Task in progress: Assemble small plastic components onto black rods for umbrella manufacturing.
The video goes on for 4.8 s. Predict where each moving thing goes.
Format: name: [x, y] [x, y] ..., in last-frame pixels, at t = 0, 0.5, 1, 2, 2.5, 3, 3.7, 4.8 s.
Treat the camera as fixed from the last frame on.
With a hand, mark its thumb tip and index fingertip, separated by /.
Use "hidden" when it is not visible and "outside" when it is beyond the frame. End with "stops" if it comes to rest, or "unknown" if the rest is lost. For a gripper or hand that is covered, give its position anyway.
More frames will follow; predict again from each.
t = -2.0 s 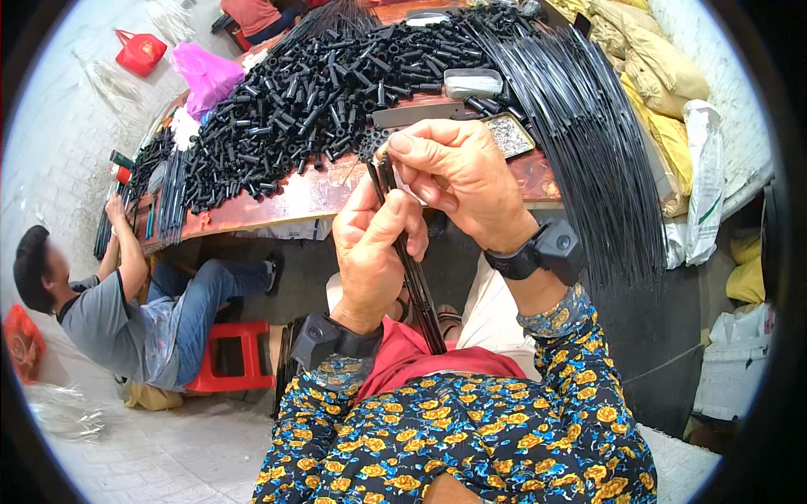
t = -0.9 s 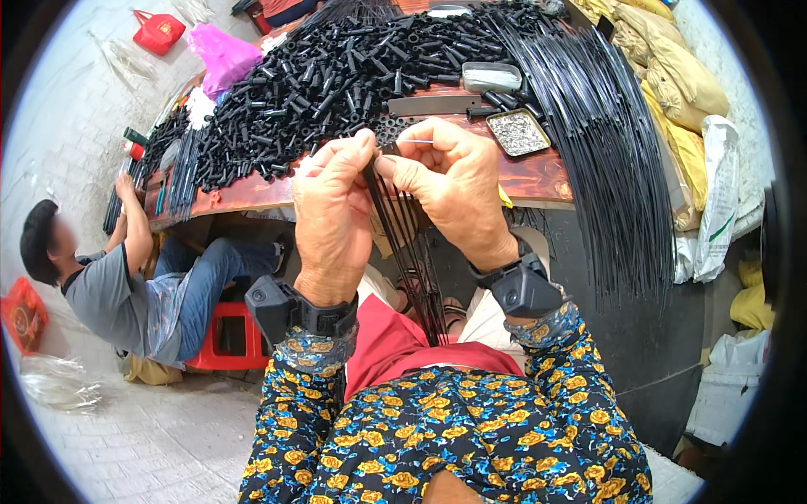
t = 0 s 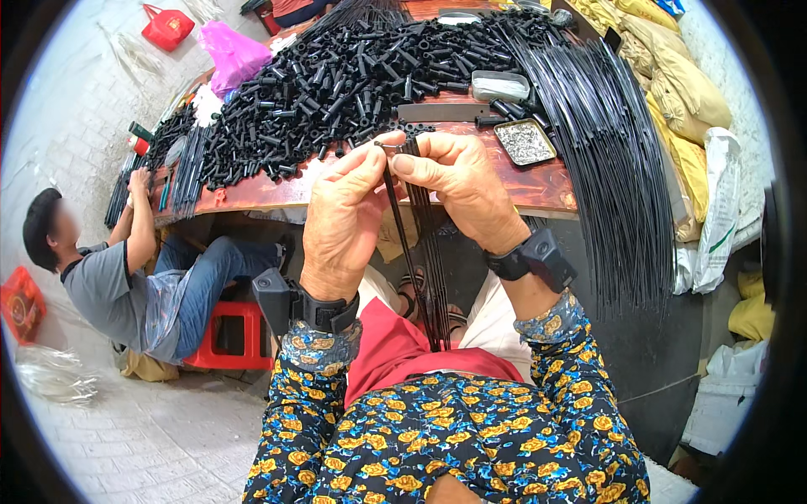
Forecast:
bundle of black umbrella ribs: [421, 252] [425, 254] [426, 256] [433, 265] [436, 257] [416, 252] [420, 229] [451, 226]
left hand: [372, 156]/[392, 141] [380, 157]/[384, 148] [368, 169]/[368, 164] [366, 169]/[369, 161] [374, 168]/[374, 165] [352, 166]/[356, 159] [367, 183]/[372, 157] [375, 167]/[374, 159]
right hand: [396, 167]/[392, 176] [399, 174]/[414, 195] [403, 162]/[391, 182] [402, 171]/[395, 178] [407, 171]/[402, 181] [378, 176]/[382, 183] [404, 151]/[398, 163] [439, 148]/[430, 155]

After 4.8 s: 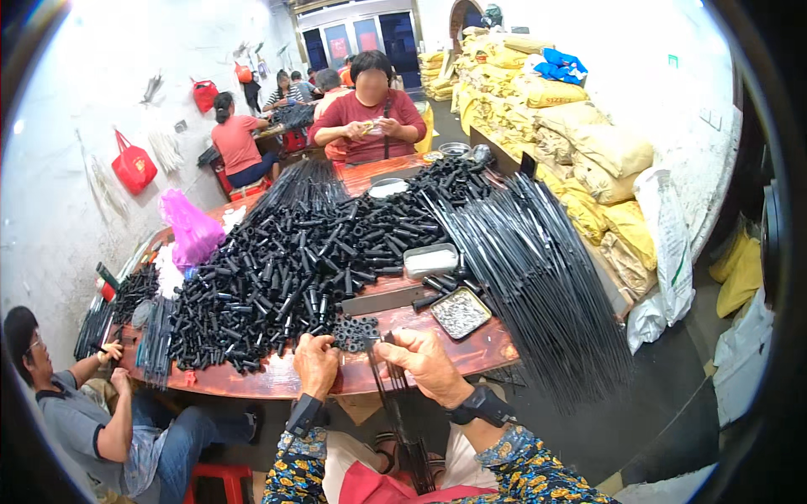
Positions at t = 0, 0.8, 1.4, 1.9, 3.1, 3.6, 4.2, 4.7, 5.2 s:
bundle of black umbrella ribs: [401, 416] [394, 443] [385, 456] [383, 459] [387, 452] [385, 449] [389, 439] [390, 444] [385, 447]
black plastic notched cap: hidden [297, 341] [322, 353] [334, 375] [332, 366] [331, 362] [349, 355] [347, 353] [347, 364]
left hand: [329, 356]/[327, 348] [283, 347]/[292, 337] [304, 351]/[323, 340] [311, 373]/[333, 358] [314, 363]/[334, 348] [315, 362]/[324, 357] [334, 354]/[347, 343] [334, 353]/[341, 348] [330, 365]/[337, 355]
right hand: [379, 354]/[373, 360] [364, 376]/[360, 385] [347, 405]/[344, 410] [341, 403]/[342, 411] [343, 399]/[342, 401] [343, 396]/[346, 402] [355, 386]/[360, 394] [351, 388]/[360, 396] [348, 396]/[355, 397]

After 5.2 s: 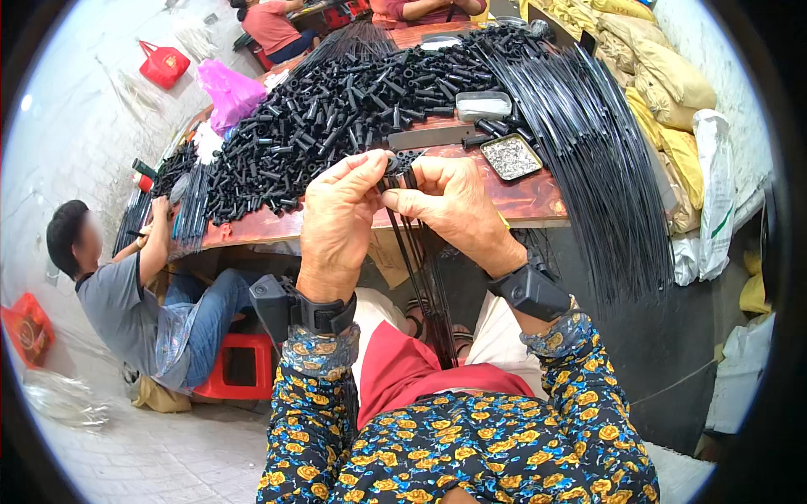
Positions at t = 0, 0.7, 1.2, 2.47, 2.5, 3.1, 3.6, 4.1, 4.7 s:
bundle of black umbrella ribs: [421, 271] [422, 273] [427, 275] [416, 282] [414, 282] [436, 276] [435, 280] [440, 286] [426, 285]
black plastic notched cap: [390, 165] [387, 171] [390, 177] [379, 189] [379, 191] [421, 172] [427, 175] [427, 183] [397, 194]
left hand: [371, 164]/[379, 156] [379, 186]/[383, 163] [380, 190]/[390, 165] [371, 203]/[389, 179] [368, 201]/[382, 179] [397, 190]/[404, 180] [408, 192]/[411, 195] [420, 201]/[445, 181] [413, 220]/[402, 191]
right hand: [387, 201]/[395, 206] [385, 210]/[386, 208] [403, 202]/[402, 216] [390, 210]/[399, 230] [385, 210]/[391, 229] [419, 195]/[433, 215] [426, 203]/[429, 221] [437, 203]/[412, 231] [402, 277]/[400, 276]

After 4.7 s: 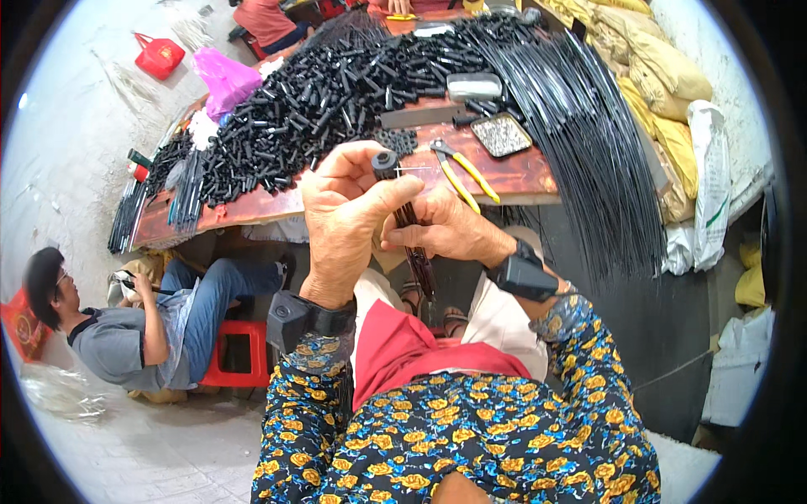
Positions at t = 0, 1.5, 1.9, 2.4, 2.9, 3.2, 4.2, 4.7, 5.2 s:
bundle of black umbrella ribs: [415, 252] [375, 273] [350, 279] [367, 265] [374, 282] [372, 285] [388, 297] [393, 287] [402, 289]
black plastic notched cap: [386, 164] [335, 226] [292, 254] [333, 228] [342, 244] [343, 248] [354, 275] [353, 267] [365, 269]
yellow-handled pliers: [459, 171] [443, 168] [446, 165] [419, 233] [391, 235] [391, 234] [420, 262] [423, 260] [433, 262]
left hand: [400, 186]/[389, 159] [304, 233]/[351, 239] [268, 263]/[310, 265] [293, 231]/[363, 216] [300, 239]/[374, 220] [301, 245]/[374, 223] [382, 292]/[384, 247] [384, 286]/[388, 241] [393, 293]/[399, 247]
right hand: [391, 246]/[390, 246] [440, 215]/[449, 169] [459, 198]/[463, 174] [438, 254]/[420, 225] [422, 241]/[395, 206] [423, 232]/[398, 202] [439, 294]/[431, 272] [451, 291]/[429, 259] [463, 304]/[446, 275]

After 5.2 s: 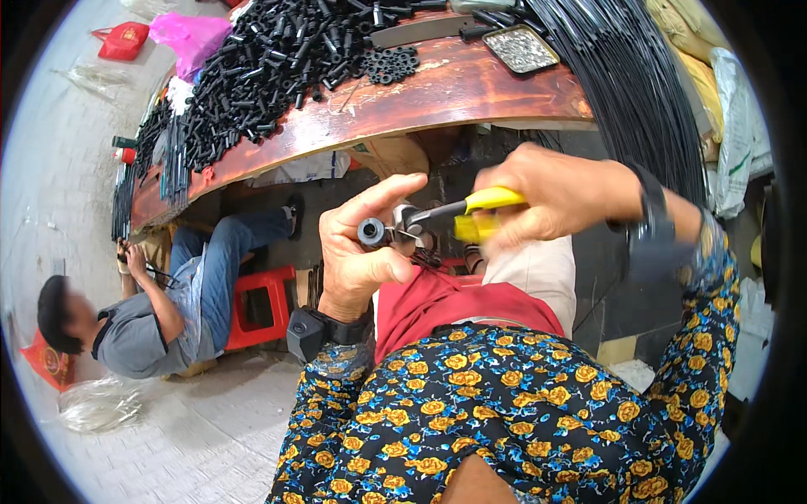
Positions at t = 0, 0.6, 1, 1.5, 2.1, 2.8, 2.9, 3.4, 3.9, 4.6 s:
bundle of black umbrella ribs: [422, 256] [421, 245] [409, 240] [401, 237] [403, 243] [409, 215] [411, 212] [418, 218] [427, 231] [430, 229]
black plastic notched cap: [371, 232] [374, 197] [362, 187] [359, 183] [360, 183] [385, 181] [391, 179] [385, 169] [399, 179] [402, 173]
yellow-handled pliers: [462, 214] [463, 197] [442, 182] [438, 181] [494, 103] [512, 33] [516, 34] [507, 36] [507, 41] [508, 25]
left hand: [411, 269]/[414, 194] [301, 176]/[426, 182] [297, 167]/[405, 163] [299, 163]/[400, 158] [297, 166]/[386, 161] [358, 190]/[405, 194] [365, 190]/[411, 189] [350, 180]/[407, 180] [364, 182]/[412, 190] [370, 177]/[416, 183]
right hand: [500, 266]/[477, 225] [495, 232]/[475, 203] [482, 209]/[458, 146] [470, 190]/[477, 170] [500, 148]/[508, 130] [529, 56]/[532, 49] [530, 55]/[534, 49] [529, 59]/[531, 51] [516, 56]/[526, 54] [518, 48]/[521, 40]

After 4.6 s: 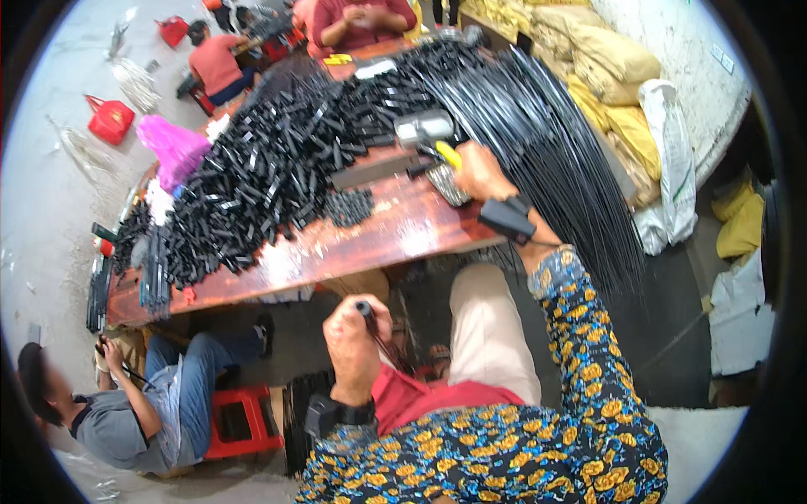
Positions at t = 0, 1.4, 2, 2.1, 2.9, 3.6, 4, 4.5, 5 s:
bundle of black umbrella ribs: [391, 350] [417, 343] [433, 337] [431, 341] [425, 352] [394, 366] [390, 367] [389, 376] [382, 384]
black plastic notched cap: [364, 309] [362, 310] [383, 298] [385, 299] [389, 313] [357, 326] [352, 324] [357, 336] [349, 340]
yellow-handled pliers: [444, 154] [445, 245] [437, 239] [433, 248] [426, 268] [421, 313] [409, 311] [414, 327] [414, 330]
left hand: [340, 315]/[376, 314] [398, 311]/[384, 305] [344, 307]/[392, 263] [343, 303]/[391, 260] [352, 297]/[401, 278] [326, 307]/[395, 300] [318, 305]/[382, 294] [327, 319]/[386, 309] [311, 325]/[385, 315]
right hand: [453, 174]/[456, 166] [412, 301]/[402, 283] [411, 292]/[401, 278] [407, 289]/[400, 270] [400, 312]/[396, 299] [452, 318]/[451, 304] [451, 316]/[416, 277] [448, 327]/[426, 298] [453, 335]/[443, 314]

